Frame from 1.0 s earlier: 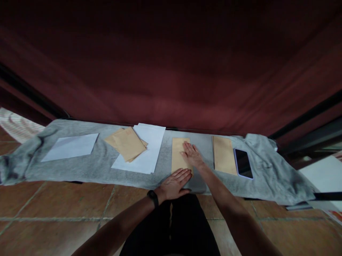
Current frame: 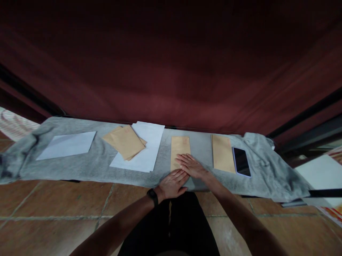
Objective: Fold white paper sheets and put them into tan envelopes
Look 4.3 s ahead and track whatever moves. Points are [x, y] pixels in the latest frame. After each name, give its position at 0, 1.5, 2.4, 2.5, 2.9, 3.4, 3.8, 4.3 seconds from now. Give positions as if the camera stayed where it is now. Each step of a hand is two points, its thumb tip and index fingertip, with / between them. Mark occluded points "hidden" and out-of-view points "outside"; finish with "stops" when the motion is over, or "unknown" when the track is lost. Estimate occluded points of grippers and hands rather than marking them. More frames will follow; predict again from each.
left hand: [187, 189]/[190, 176] [184, 181]/[189, 177] [192, 150]/[190, 141] [191, 148]/[190, 139] [190, 158]/[191, 149] [188, 172]/[191, 162] [184, 179]/[188, 169] [181, 181]/[185, 173]
right hand: [181, 167]/[176, 160] [186, 169]/[183, 159] [191, 181]/[185, 174] [191, 181]/[185, 174] [191, 180]/[186, 174] [192, 179]/[186, 174] [192, 179]/[187, 173] [189, 173]/[186, 164]

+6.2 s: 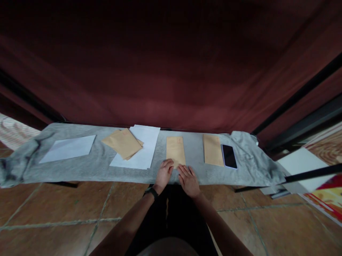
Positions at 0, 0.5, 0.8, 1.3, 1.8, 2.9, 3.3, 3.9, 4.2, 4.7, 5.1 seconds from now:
left hand: [172, 167]/[175, 164] [170, 167]/[167, 157] [180, 163]/[177, 156] [179, 166]/[175, 159] [172, 168]/[170, 160] [186, 148]/[187, 142] [187, 156]/[190, 150] [187, 171]/[190, 163] [184, 183]/[189, 172] [184, 184]/[188, 172] [183, 184]/[186, 172]
right hand: [180, 176]/[177, 168] [177, 173]/[177, 166] [180, 166]/[178, 160] [182, 164]/[181, 168] [181, 175]/[179, 167] [182, 174]/[179, 165] [185, 173]/[181, 169] [189, 169]/[185, 169] [188, 165]/[183, 161] [178, 150]/[177, 144] [177, 151]/[178, 144]

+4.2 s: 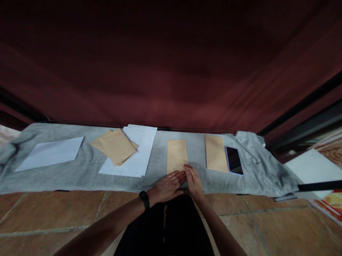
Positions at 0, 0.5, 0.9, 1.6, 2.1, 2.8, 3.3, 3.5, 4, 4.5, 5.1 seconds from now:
left hand: [183, 193]/[189, 180] [183, 194]/[188, 180] [182, 195]/[186, 181] [181, 195]/[186, 183] [180, 193]/[186, 184] [178, 182]/[184, 174] [186, 163]/[188, 153] [188, 156]/[188, 146] [187, 162]/[188, 153] [187, 175]/[190, 165] [186, 192]/[189, 177]
right hand: [188, 172]/[182, 168] [177, 154]/[176, 147] [176, 154]/[177, 146] [175, 153]/[175, 145] [180, 162]/[179, 153] [186, 188]/[181, 177] [189, 187]/[182, 179] [189, 187]/[183, 179] [190, 186]/[184, 180] [191, 185]/[186, 181] [193, 182]/[187, 180]

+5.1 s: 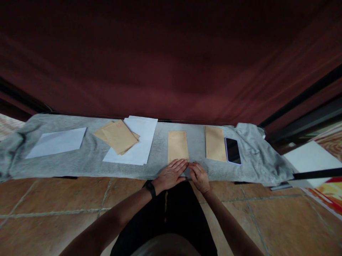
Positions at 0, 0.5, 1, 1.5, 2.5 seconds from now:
left hand: [186, 179]/[188, 165] [183, 181]/[183, 166] [175, 180]/[175, 165] [173, 180]/[173, 165] [184, 153]/[183, 142]
right hand: [192, 170]/[186, 168] [181, 172]/[181, 161] [183, 172]/[185, 160] [178, 170]/[180, 159] [181, 170]/[183, 158]

